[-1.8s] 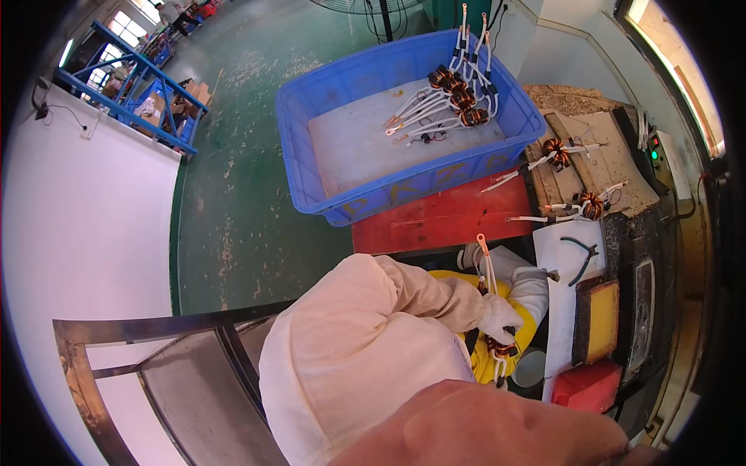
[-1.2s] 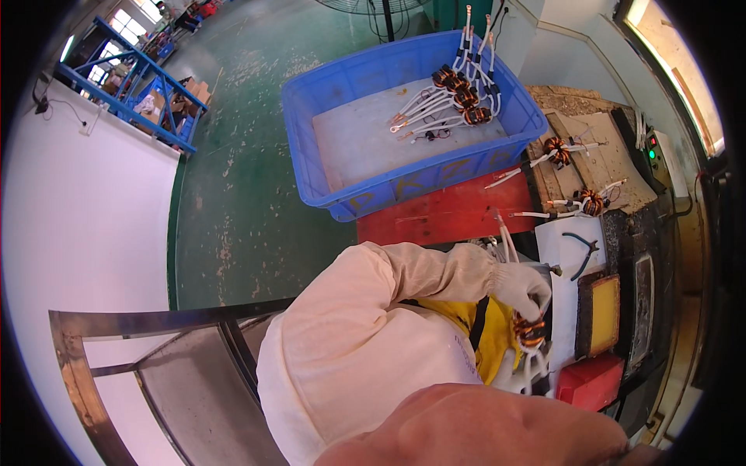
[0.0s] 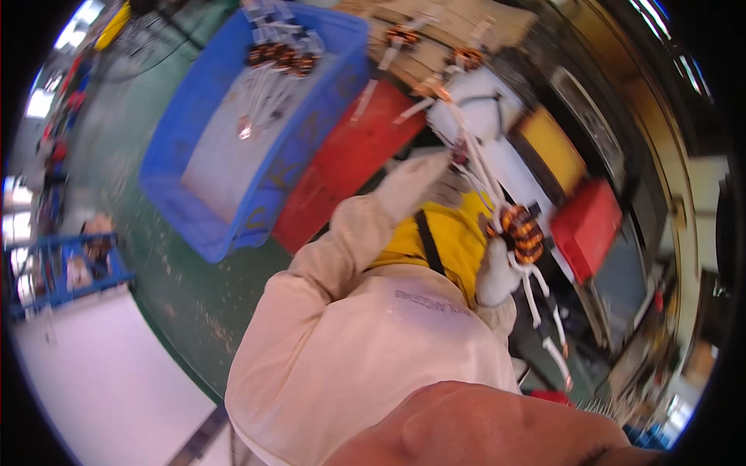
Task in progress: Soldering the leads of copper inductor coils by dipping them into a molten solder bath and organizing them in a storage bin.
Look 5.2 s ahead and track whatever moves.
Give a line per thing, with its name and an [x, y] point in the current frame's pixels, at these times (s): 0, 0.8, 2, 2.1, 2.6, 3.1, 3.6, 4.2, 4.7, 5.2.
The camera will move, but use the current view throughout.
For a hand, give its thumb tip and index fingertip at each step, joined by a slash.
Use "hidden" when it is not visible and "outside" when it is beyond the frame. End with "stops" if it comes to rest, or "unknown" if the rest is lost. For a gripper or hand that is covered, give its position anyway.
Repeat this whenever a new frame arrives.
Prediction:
copper inductor coil with white leads: [521, 234] [510, 252] [557, 256] [583, 249] [614, 219] [605, 213] [606, 213] [610, 212] [620, 219] [622, 206]
left hand: [443, 158]/[459, 169] [486, 196]/[509, 206] [469, 159]/[479, 172] [472, 158]/[487, 170] [459, 204]/[470, 218] [458, 198]/[471, 216] unknown
right hand: [497, 238]/[507, 233] [486, 244]/[519, 233] [542, 254]/[569, 244] [567, 247]/[580, 232] [606, 222]/[612, 212] [595, 216]/[605, 209] [596, 214]/[607, 210] [603, 216]/[608, 209] [612, 221]/[618, 218] [615, 205]/[620, 206]

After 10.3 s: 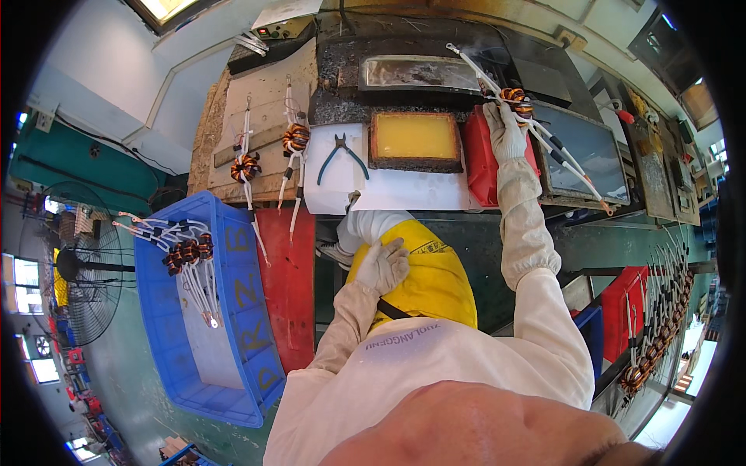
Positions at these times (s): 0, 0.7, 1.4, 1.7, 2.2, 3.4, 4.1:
copper inductor coil with white leads: [515, 104] [503, 101] [512, 103] [517, 103] [511, 93] [380, 137] [263, 162]
left hand: [380, 239]/[401, 241] [379, 240]/[401, 241] [379, 240]/[401, 241] [379, 239]/[401, 240] [381, 237]/[404, 238] [380, 147]/[388, 144] [275, 165]/[270, 163]
right hand: [505, 109]/[511, 102] [495, 107]/[501, 99] [504, 108]/[507, 101] [506, 108]/[512, 101] [502, 97]/[507, 88] [391, 153]/[377, 140] [492, 130]/[491, 120]

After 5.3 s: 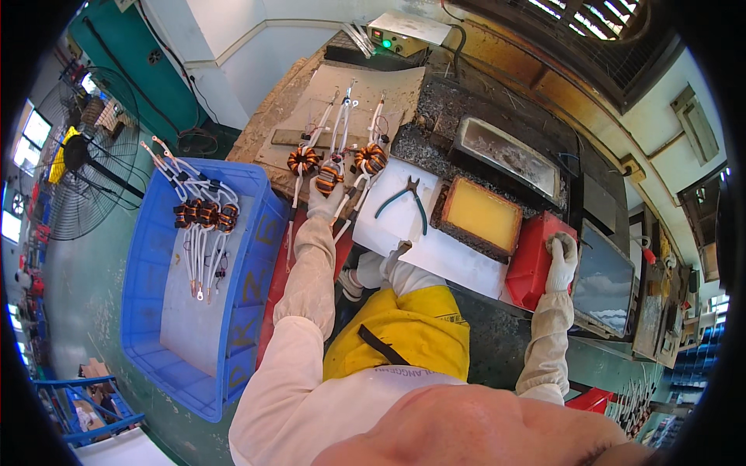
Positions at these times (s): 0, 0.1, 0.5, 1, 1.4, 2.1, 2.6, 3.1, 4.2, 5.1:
copper inductor coil with white leads: [330, 175] [328, 176] [325, 172] [318, 171] [320, 169] [314, 168] [323, 171] stops
copper inductor coil with white leads: [228, 217] [228, 217] [228, 217] [228, 217] [228, 217] [228, 217] [230, 214] [231, 211] [217, 213] [405, 338]
left hand: [340, 185]/[322, 178] [340, 185]/[322, 178] [336, 179]/[318, 174] [324, 175]/[310, 176] [324, 175]/[311, 175] [329, 177]/[306, 172] [238, 186]/[242, 183] [235, 212]/[225, 216] [204, 209]/[208, 216] [391, 331]/[377, 333]
right hand: [557, 242]/[558, 235] [557, 242]/[558, 235] [559, 241]/[560, 235] [559, 242]/[560, 236] [559, 241]/[560, 236] [556, 234]/[557, 227] [558, 232]/[559, 224] [561, 232]/[562, 225] [559, 231]/[559, 225] [482, 285]/[460, 265]

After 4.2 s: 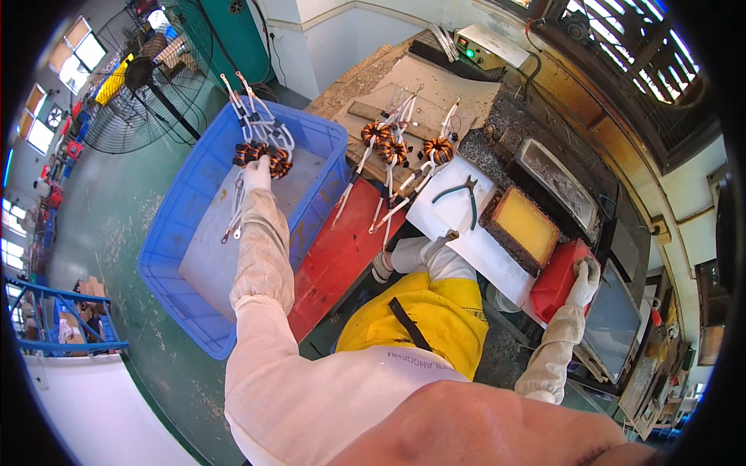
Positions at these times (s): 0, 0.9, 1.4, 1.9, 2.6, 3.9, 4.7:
copper inductor coil with white leads: [279, 163] [444, 302] [459, 324] [454, 316] [424, 282] [527, 325] [515, 339]
left hand: [266, 156]/[266, 165] [434, 301]/[420, 299] [430, 323]/[432, 324] [429, 314]/[440, 278] [420, 292]/[408, 265] [436, 279]/[435, 275] [447, 269]/[452, 271]
right hand: [585, 263]/[586, 258] [521, 278]/[504, 258] [562, 294]/[549, 278] [569, 301]/[561, 270] [512, 298]/[513, 287] [506, 329]/[513, 304] [494, 322]/[507, 315]

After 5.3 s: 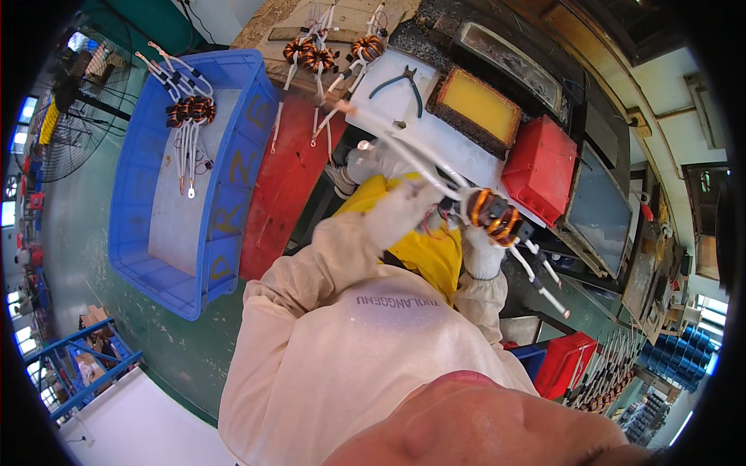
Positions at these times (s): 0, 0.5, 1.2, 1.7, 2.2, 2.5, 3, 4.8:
copper inductor coil with white leads: [494, 217] [503, 223] [500, 230] [537, 198] [568, 151] [566, 149] [563, 146] [557, 142]
left hand: [430, 183]/[435, 188] [364, 142]/[383, 156] [380, 161]/[382, 168] [383, 155]/[392, 170] [392, 192]/[398, 207] [384, 186]/[396, 201] stops
right hand: [464, 227]/[485, 199] [476, 204]/[480, 207] [471, 210]/[490, 218] [522, 208]/[528, 185] [560, 154]/[557, 144] [560, 151]/[558, 146] [553, 149]/[556, 144] [546, 146]/[550, 142]

